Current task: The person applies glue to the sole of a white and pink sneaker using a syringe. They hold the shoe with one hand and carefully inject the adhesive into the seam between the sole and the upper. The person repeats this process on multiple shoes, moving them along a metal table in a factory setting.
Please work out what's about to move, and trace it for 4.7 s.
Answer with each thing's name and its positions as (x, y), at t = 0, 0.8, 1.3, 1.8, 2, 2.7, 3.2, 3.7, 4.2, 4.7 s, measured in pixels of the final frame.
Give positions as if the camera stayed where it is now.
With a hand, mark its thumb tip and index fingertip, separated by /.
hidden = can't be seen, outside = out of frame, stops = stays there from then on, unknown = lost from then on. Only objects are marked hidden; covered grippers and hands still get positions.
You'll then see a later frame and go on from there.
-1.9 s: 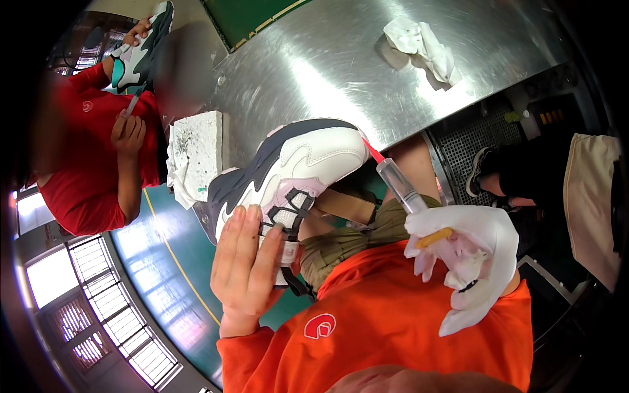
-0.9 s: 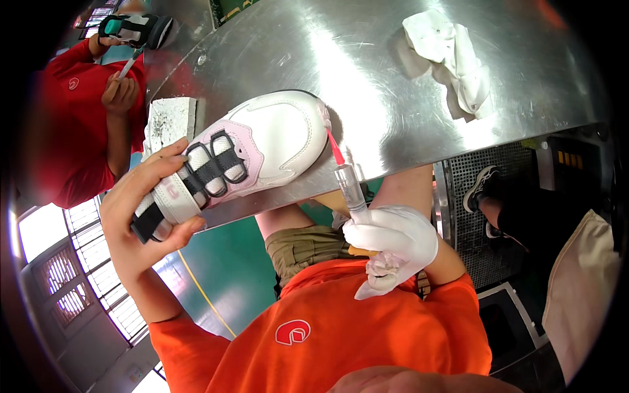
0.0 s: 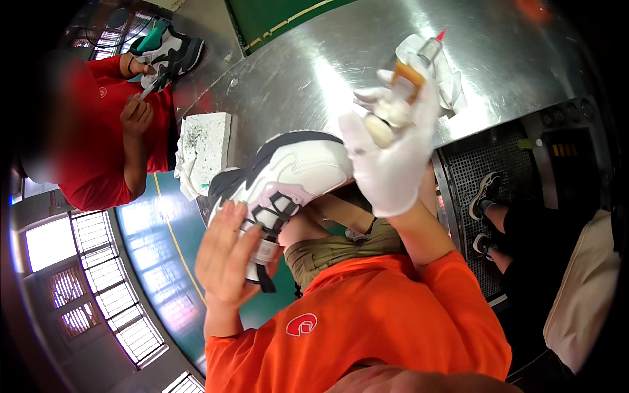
white and pink sneaker: (283, 187) (288, 180) (293, 141) (260, 180) (262, 184) (268, 155) (264, 163) (272, 163) (282, 168) (287, 165)
glue syringe with red tip: (417, 67) (431, 113) outside outside (459, 58) (305, 83) (314, 82) (312, 99) (315, 115) (322, 115)
left hand: (269, 241)/(252, 226) (271, 238)/(256, 219) (270, 217)/(229, 203) (245, 148)/(198, 90) (201, 180)/(189, 123) (219, 123)/(209, 69) (213, 131)/(200, 77) (191, 143)/(177, 97) (177, 147)/(180, 108) (179, 144)/(183, 107)
right hand: (338, 116)/(404, 60) (365, 190)/(423, 118) outside (187, 108)/outside (414, 110)/(443, 46) (597, 285)/(411, 109) (590, 230)/(397, 57) (549, 198)/(397, 114) (505, 184)/(368, 130) (490, 181)/(355, 130)

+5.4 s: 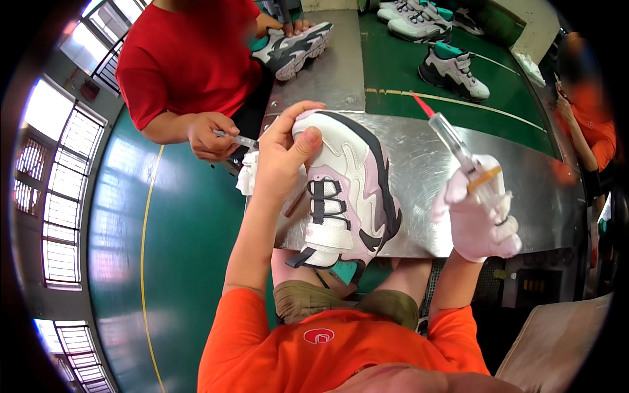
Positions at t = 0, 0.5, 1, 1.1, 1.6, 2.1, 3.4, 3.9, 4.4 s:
white and pink sneaker: (346, 192) (347, 184) (393, 89) (407, 61) (433, 97) (444, 97) stops
glue syringe with red tip: (456, 147) (474, 136) (464, 206) (463, 203) (453, 216) (463, 218) (470, 219) stops
left hand: (316, 129)/(318, 106) (339, 138)/(334, 100) (371, 25)/(366, 27) (399, 5)/(387, 2) (460, 99)/(463, 87) (487, 93)/(465, 86) (400, 234)/(410, 227) (395, 225)/(408, 219) (393, 225)/(407, 219)
right hand: (511, 239)/(466, 160) (427, 186)/(465, 136) (419, 225)/(457, 206) (413, 230)/(452, 206) (406, 249)/(438, 221) (408, 255)/(448, 225) (430, 224)/(466, 211) (434, 223)/(467, 212) (429, 224)/(465, 213)

